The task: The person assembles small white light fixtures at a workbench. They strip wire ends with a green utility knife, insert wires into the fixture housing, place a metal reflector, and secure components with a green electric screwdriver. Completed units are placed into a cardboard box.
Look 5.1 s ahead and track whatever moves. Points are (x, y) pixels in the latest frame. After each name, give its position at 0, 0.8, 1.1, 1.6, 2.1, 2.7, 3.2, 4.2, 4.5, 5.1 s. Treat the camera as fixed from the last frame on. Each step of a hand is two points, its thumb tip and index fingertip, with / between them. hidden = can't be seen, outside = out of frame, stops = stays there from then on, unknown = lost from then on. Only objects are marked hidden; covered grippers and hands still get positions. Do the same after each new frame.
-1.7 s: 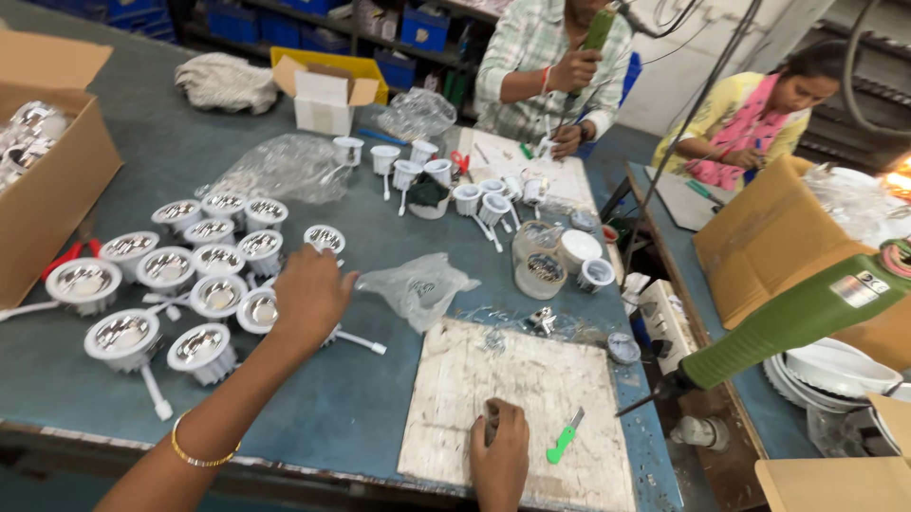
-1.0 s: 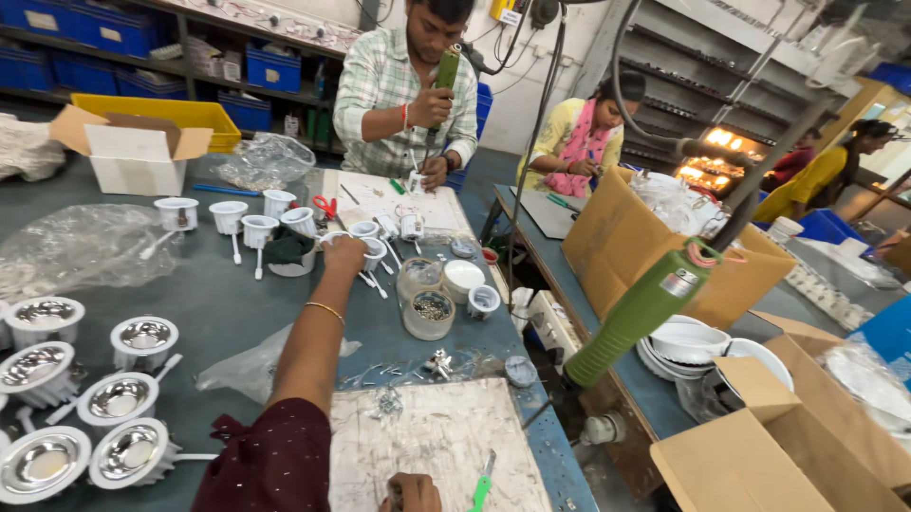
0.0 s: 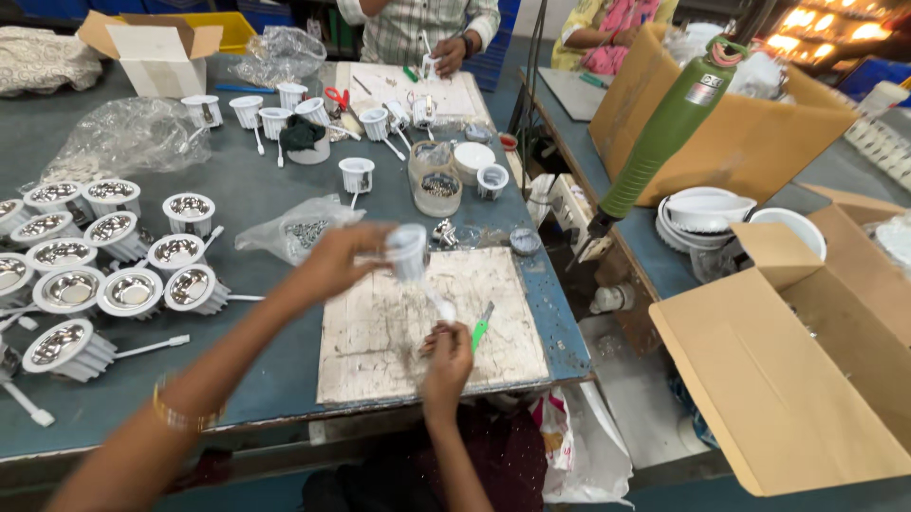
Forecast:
white light housing with wire: (407, 252) (405, 347) (408, 350) (420, 365) (422, 362) (420, 362) (419, 361) (407, 355) (427, 358) (423, 376)
shiny metal reflector: (444, 233) (444, 233) (454, 235) (423, 337) (423, 353) (416, 355) (413, 354) hidden hidden hidden
left hand: (380, 267)/(398, 237) (413, 376)/(410, 332) (416, 378)/(417, 333) (416, 394)/(429, 342) (414, 395)/(430, 342) (417, 393)/(430, 341) (420, 395)/(433, 343) (423, 385)/(429, 339) (407, 344)/(423, 331) (422, 384)/(431, 357)
right hand: (438, 330)/(432, 324) (441, 247)/(458, 207) (462, 240)/(466, 224) (450, 377)/(449, 363) (452, 384)/(443, 379) (449, 390)/(436, 374) (444, 388)/(445, 377) (424, 399)/(417, 347) (439, 388)/(454, 341) (456, 390)/(447, 378)

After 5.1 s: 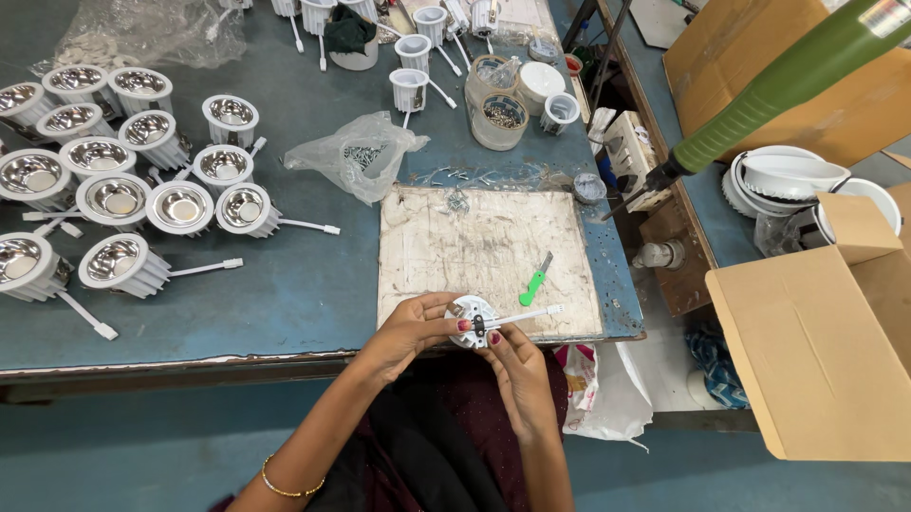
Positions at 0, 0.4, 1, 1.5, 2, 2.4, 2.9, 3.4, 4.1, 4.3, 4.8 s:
white light housing with wire: (471, 321) (471, 326) (464, 329) (460, 330) (462, 351) (467, 346) (472, 346) (469, 348) (472, 354) (474, 352) (479, 349)
left hand: (462, 325)/(467, 297) (461, 325)/(471, 318) (458, 325)/(442, 301) (452, 349)/(482, 318) (451, 373)/(485, 342) (458, 374)/(493, 344) (460, 373)/(495, 343) (458, 374)/(485, 338) (460, 382)/(487, 344) (461, 381)/(492, 345) (465, 375)/(502, 344)
right hand: (494, 334)/(483, 320) (492, 337)/(483, 322) (486, 337)/(475, 330) (480, 340)/(485, 338) (484, 373)/(495, 361) (544, 255)/(540, 267) (477, 236)/(483, 229) (499, 338)/(500, 328) (491, 355)/(489, 340) (499, 361)/(496, 346) (481, 236)/(485, 227)

